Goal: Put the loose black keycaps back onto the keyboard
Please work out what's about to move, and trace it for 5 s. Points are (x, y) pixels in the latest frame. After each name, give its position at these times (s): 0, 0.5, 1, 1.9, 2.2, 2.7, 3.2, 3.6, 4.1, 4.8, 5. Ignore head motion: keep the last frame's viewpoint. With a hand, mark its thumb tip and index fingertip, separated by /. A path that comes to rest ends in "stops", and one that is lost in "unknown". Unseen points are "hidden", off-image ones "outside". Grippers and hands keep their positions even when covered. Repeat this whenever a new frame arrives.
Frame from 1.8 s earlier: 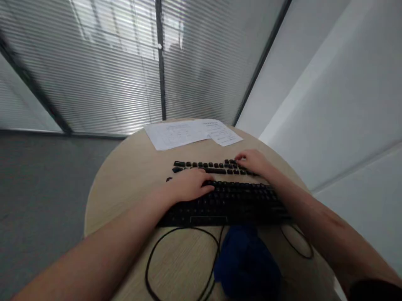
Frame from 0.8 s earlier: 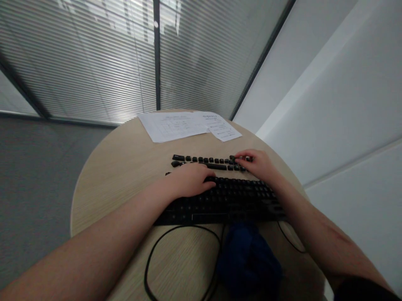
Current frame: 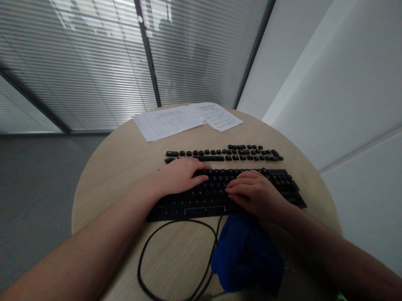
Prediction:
small black keycap: (230, 146) (230, 146) (230, 146) (230, 146) (230, 146) (229, 147) (238, 151) (234, 193) stops
left hand: (208, 177)/(210, 170) (209, 176)/(211, 171) (209, 176)/(211, 171) (217, 193)/(225, 187) (218, 199)/(227, 196) (219, 202)/(227, 196) (218, 198)/(222, 196) (219, 193)/(216, 194) (217, 188)/(217, 188) (218, 184)/(217, 187) (220, 187)/(220, 188)
right hand: (230, 194)/(227, 195) (230, 194)/(230, 195) (230, 193)/(234, 197) (254, 162)/(250, 162) (247, 149)/(245, 149) (232, 147)/(230, 146) (239, 154)/(238, 152) (236, 196)/(236, 197) (237, 193)/(235, 196) (235, 195)/(236, 195) (236, 196)/(236, 197)

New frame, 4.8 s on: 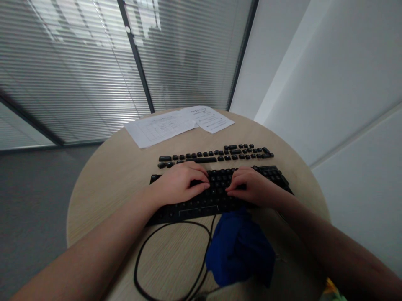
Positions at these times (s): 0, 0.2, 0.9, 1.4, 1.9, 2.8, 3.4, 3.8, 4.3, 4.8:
small black keycap: (226, 147) (226, 147) (226, 147) (226, 148) (223, 145) (235, 185) (235, 187) (235, 188) (235, 189) hidden
left hand: (209, 185)/(209, 188) (211, 188)/(212, 188) (222, 207)/(228, 192) (221, 207)/(226, 192) (220, 208)/(227, 193) (205, 178)/(197, 183) (205, 177)/(198, 183) (205, 177)/(198, 183) (206, 182)/(198, 188) (205, 181)/(197, 187)
right hand: (228, 194)/(229, 194) (229, 196)/(229, 196) (244, 158)/(242, 158) (229, 146)/(227, 145) (225, 146)/(223, 145) (239, 189)/(236, 188) (239, 191)/(235, 190) (237, 190)/(234, 190) (236, 191)/(234, 192) (244, 165)/(242, 165)

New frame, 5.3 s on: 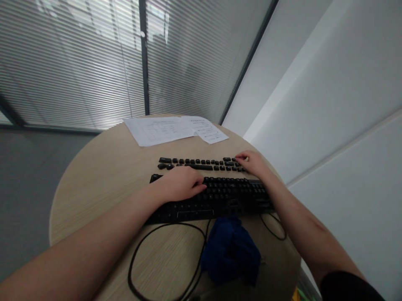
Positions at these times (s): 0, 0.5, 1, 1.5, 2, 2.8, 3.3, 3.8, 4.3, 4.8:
wider black keycap: (227, 159) (224, 157) (244, 177) (247, 178) (239, 192) (238, 196) (236, 197) hidden hidden hidden
left hand: (204, 186)/(193, 191) (204, 185)/(194, 189) (204, 184)/(192, 189) (202, 181)/(189, 187) (204, 181)/(191, 186) (204, 181)/(191, 186) (204, 181)/(190, 185) (221, 204)/(227, 190) (229, 209)/(235, 196) (227, 212)/(236, 194)
right hand: (238, 159)/(235, 159) (227, 160)/(225, 158) (244, 184)/(245, 179) (248, 184)/(246, 179) (240, 195)/(236, 193) (238, 196)/(237, 201) (241, 198)/(234, 201) (262, 176)/(255, 176) (265, 173)/(259, 171) (264, 172)/(258, 169)

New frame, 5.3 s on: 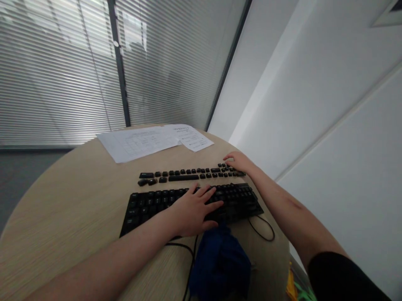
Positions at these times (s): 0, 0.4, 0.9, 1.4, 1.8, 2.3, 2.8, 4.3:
small black keycap: (220, 165) (220, 164) (240, 171) (247, 197) (246, 197) (244, 197) hidden hidden
small black keycap: (224, 165) (224, 165) (224, 165) (224, 165) (224, 165) (224, 165) (224, 165) (254, 195)
left hand: (219, 225)/(223, 203) (219, 226)/(222, 203) (216, 208)/(218, 189) (212, 204)/(214, 190) (212, 204)/(214, 190) (213, 205)/(214, 190) stops
right hand: (226, 162)/(224, 160) (222, 166)/(219, 163) (240, 174)/(237, 171) (250, 200)/(245, 197) (249, 201)/(243, 198) (250, 203)/(242, 201) (239, 171)/(234, 170) (254, 198)/(252, 195)

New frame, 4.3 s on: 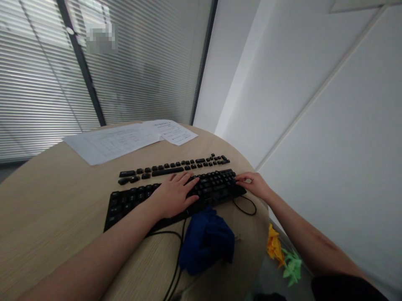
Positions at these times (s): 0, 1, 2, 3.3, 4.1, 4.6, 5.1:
small black keycap: (213, 155) (213, 155) (213, 155) hidden hidden (239, 174) (236, 178)
left hand: (198, 196)/(198, 179) (199, 195)/(198, 178) (199, 196)/(199, 180) (189, 205)/(190, 197) (157, 190)/(163, 192) (152, 176)/(154, 175) (153, 173)/(152, 174)
right hand: (236, 182)/(235, 180) (235, 183)/(232, 182) (232, 167)/(228, 167) unknown

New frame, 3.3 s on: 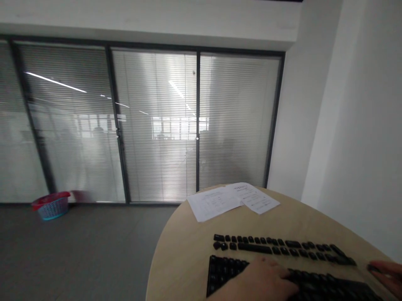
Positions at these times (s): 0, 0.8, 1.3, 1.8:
left hand: outside/(295, 296) (256, 262)/(262, 268) (252, 243)/(252, 242) (252, 240)/(248, 240)

